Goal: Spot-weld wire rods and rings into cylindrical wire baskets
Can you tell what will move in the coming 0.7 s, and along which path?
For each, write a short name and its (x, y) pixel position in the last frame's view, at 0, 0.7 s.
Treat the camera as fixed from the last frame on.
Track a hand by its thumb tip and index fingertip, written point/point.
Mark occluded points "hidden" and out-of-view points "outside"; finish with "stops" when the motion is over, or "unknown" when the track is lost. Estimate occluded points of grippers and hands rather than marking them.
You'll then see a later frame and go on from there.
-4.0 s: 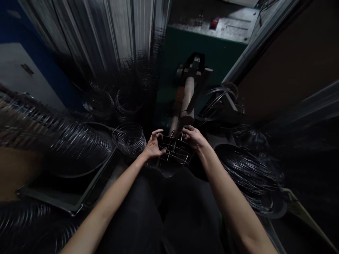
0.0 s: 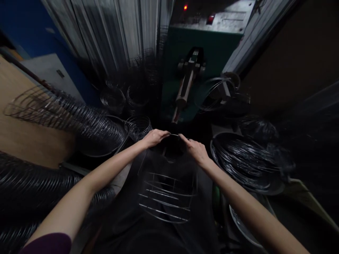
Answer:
thin wire ring: (173, 147) (175, 132)
left hand: (168, 137)/(171, 136) (171, 121)/(171, 121)
right hand: (189, 146)/(180, 135) (186, 126)/(182, 121)

